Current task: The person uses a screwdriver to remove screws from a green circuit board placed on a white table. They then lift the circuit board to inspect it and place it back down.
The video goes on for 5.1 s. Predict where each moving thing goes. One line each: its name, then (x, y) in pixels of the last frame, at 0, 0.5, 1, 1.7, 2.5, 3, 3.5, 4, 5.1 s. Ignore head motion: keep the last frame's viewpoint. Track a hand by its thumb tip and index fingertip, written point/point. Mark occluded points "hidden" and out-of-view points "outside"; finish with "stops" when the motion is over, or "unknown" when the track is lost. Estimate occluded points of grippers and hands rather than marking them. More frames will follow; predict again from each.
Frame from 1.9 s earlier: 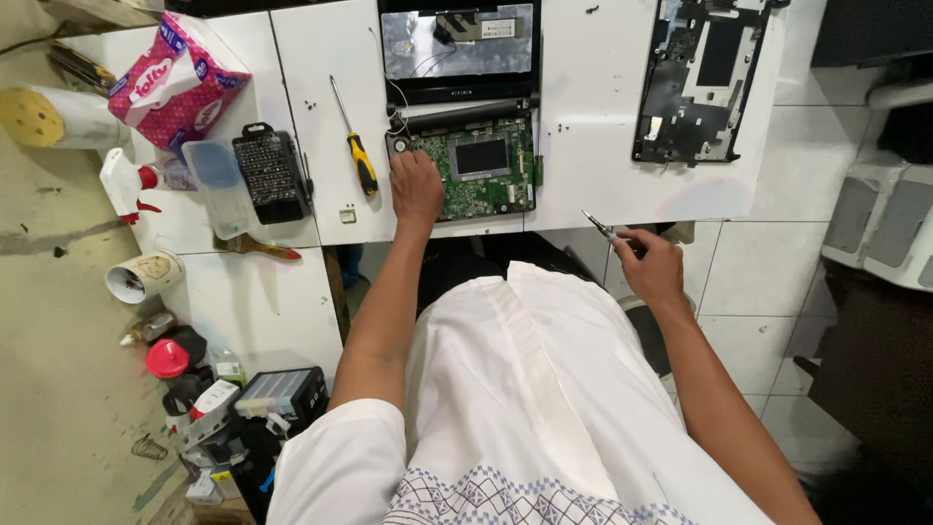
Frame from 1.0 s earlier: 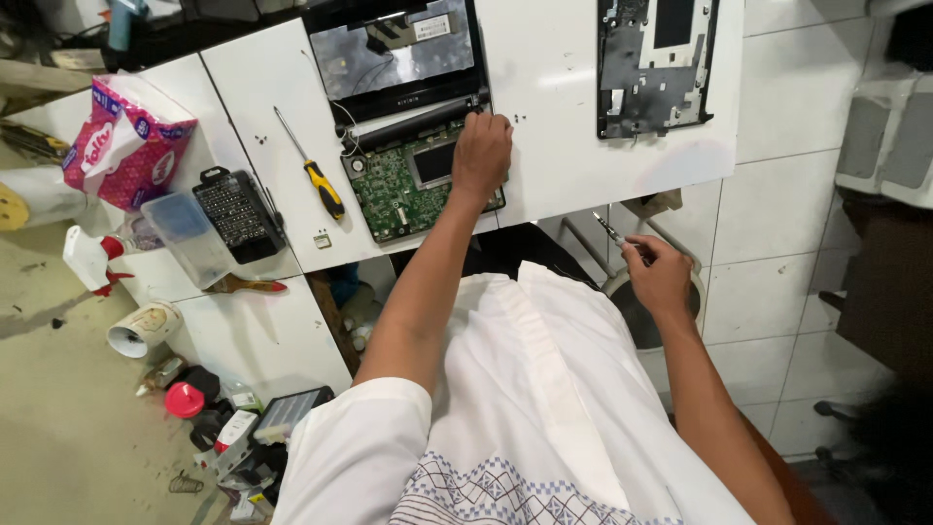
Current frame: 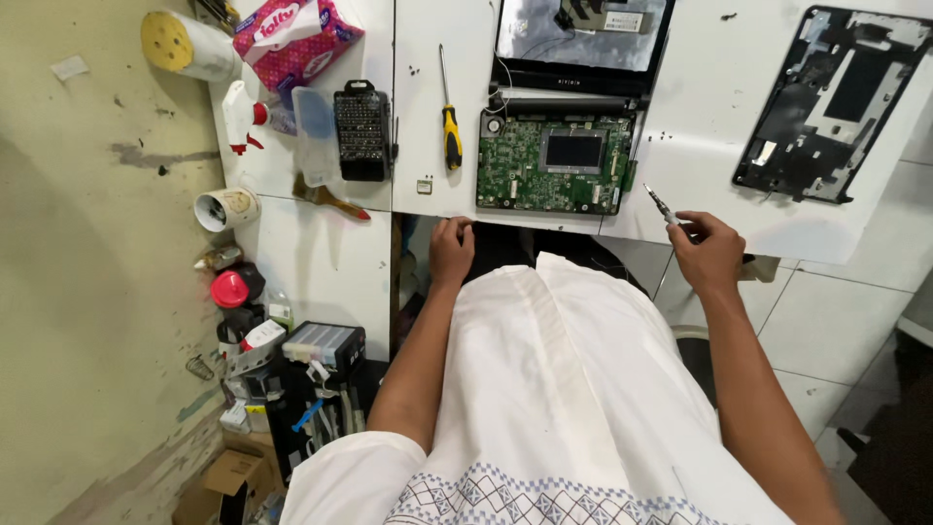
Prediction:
black and silver precision screwdriver: (671, 217) (610, 264) (594, 265) (520, 200) (517, 188) (518, 189) hidden hidden hidden
left hand: (469, 228)/(469, 224) (489, 187)/(488, 172) (493, 199)/(488, 180) (487, 193)/(485, 167) (489, 193)/(486, 166) (489, 196)/(487, 169) (482, 190)/(482, 193) (485, 197)/(488, 180) (485, 193)/(477, 198)
right hand: (672, 229)/(678, 214) (612, 276)/(617, 257) (594, 277)/(598, 258) (520, 203)/(519, 189) (517, 188)/(515, 179) (512, 188)/(514, 188) (460, 172)/(461, 176) (492, 164)/(494, 183) (478, 192)/(480, 195)

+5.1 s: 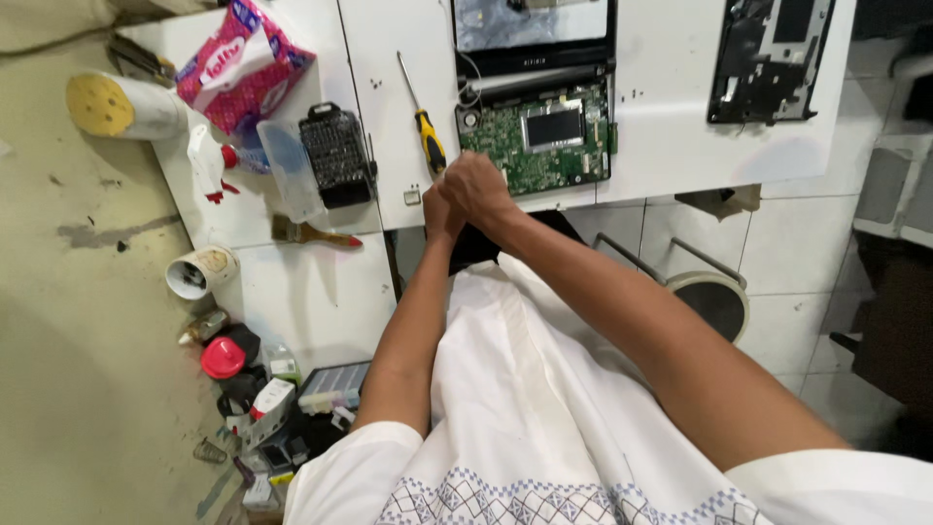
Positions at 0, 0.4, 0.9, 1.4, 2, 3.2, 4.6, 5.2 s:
black and silver precision screwdriver: hidden (464, 177) hidden hidden (468, 166) hidden (561, 168) (514, 164)
yellow and black screwdriver: (426, 128) (426, 128) (426, 128) (426, 128) (426, 128) (383, 128) stops
left hand: (467, 187)/(459, 194) (478, 188)/(469, 159) (479, 189)/(460, 156) (474, 178)/(470, 154) (476, 177)/(474, 156) (468, 169)/(468, 144) (487, 164)/(468, 158) (473, 178)/(462, 153)
right hand: (461, 187)/(464, 189) (489, 166)/(496, 183) (489, 171)/(499, 178) (500, 146)/(504, 157) (489, 153)/(497, 160) (495, 154)/(498, 154) (558, 167)/(555, 162) (513, 168)/(511, 160)

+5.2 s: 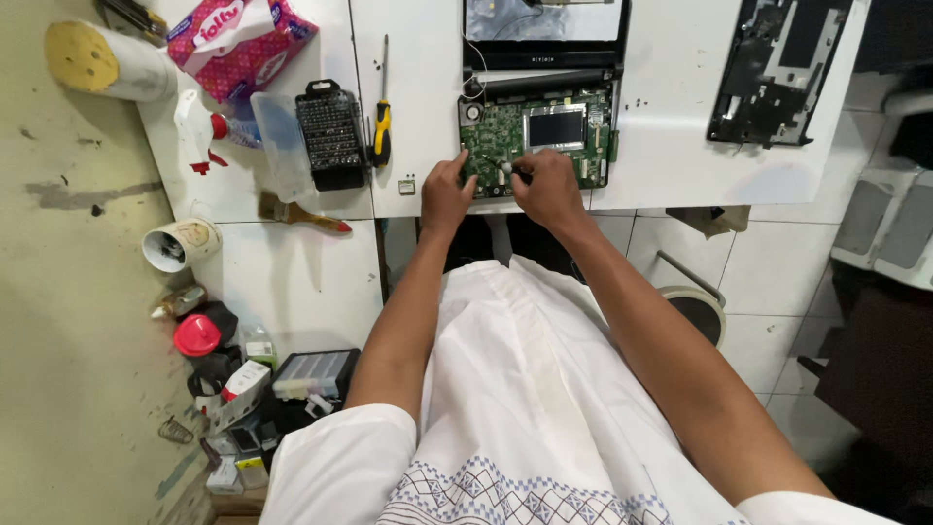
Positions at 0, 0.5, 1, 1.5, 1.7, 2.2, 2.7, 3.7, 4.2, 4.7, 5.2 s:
black and silver precision screwdriver: (515, 169) (507, 169) (510, 172) (511, 171) (508, 171) (510, 165) (507, 175) (499, 172) (501, 175) (502, 176) (496, 171)
left hand: (472, 178)/(464, 152) (475, 178)/(466, 149) (476, 177)/(467, 149) (477, 177)/(467, 149) (475, 175)/(466, 148) (474, 174)/(464, 147) (474, 204)/(466, 160) (462, 202)/(464, 162) stops
right hand: (514, 173)/(513, 164) (506, 174)/(501, 167) (510, 179)/(503, 171) (508, 177)/(500, 168) (506, 174)/(497, 166) (506, 172)/(500, 166) (499, 179)/(497, 172) stops

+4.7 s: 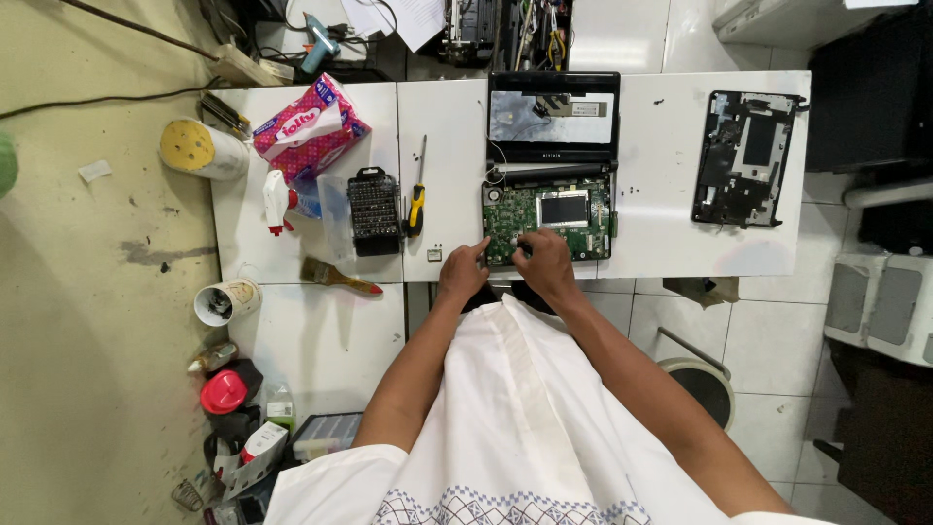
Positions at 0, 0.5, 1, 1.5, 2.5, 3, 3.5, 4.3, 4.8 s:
black and silver precision screwdriver: (523, 246) (517, 243) hidden hidden hidden hidden hidden hidden (610, 261)
left hand: (485, 271)/(488, 237) (484, 271)/(487, 237) (485, 268)/(486, 265) (493, 277)/(489, 247) (493, 246)/(487, 221) (492, 246)/(492, 220) (492, 247)/(493, 222) (492, 237)/(491, 233) (496, 234)/(486, 240)
right hand: (521, 247)/(520, 240) (517, 246)/(516, 242) (479, 242)/(483, 240) (498, 238)/(505, 238) (491, 247)/(495, 230) (508, 242)/(514, 247) (506, 231)/(516, 238) (533, 231)/(525, 229) (606, 267)/(608, 256)

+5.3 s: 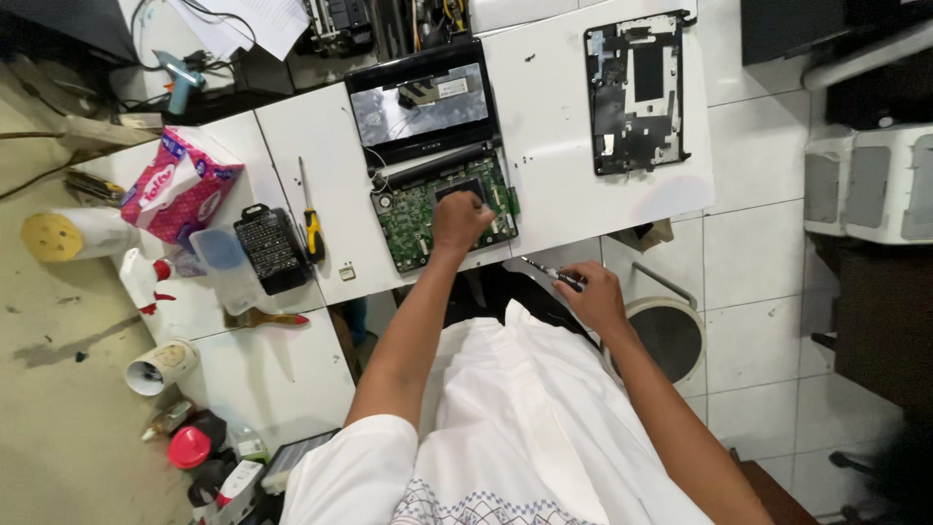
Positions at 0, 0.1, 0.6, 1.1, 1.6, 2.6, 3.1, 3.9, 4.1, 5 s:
black and silver precision screwdriver: (557, 274) (572, 281) (595, 287) (544, 249) (513, 247) (523, 243) (538, 251) (528, 254) (506, 262) (457, 253)
left hand: (482, 207)/(478, 207) (520, 201)/(512, 204) (527, 182)/(527, 179) (469, 254)/(458, 216) (459, 254)/(456, 215) (429, 259)/(431, 225) (435, 264)/(434, 227) (407, 281)/(400, 263) (418, 295)/(404, 268) (412, 277)/(393, 240)
right hand: (555, 283)/(560, 272) (569, 290)/(573, 280) (591, 294)/(595, 283) (546, 258)/(550, 250) (510, 253)/(518, 246) (523, 247)/(526, 239) (542, 258)/(544, 251) (530, 258)/(532, 251) (510, 269)/(510, 260) (465, 259)/(460, 249)

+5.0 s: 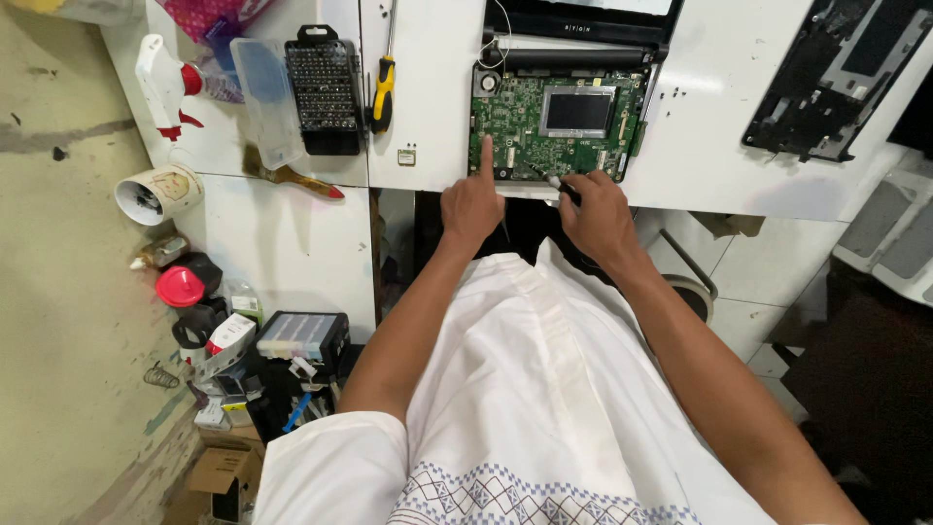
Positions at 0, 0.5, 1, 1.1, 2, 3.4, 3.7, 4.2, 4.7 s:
black and silver precision screwdriver: (558, 184) (564, 187) (576, 190) (584, 192) (647, 207) (648, 204) (647, 204) (645, 195) (639, 187)
left hand: (492, 191)/(486, 139) (532, 160)/(514, 95) (517, 186)/(520, 131) (517, 190)/(520, 135) (556, 193)/(588, 159) stops
right hand: (567, 194)/(563, 180) (567, 199)/(569, 181) (582, 201)/(581, 187) (588, 202)/(587, 188) (651, 221)/(653, 207) (653, 219)/(653, 206) (653, 217)/(652, 205) (652, 208)/(650, 205) (647, 197)/(657, 216)

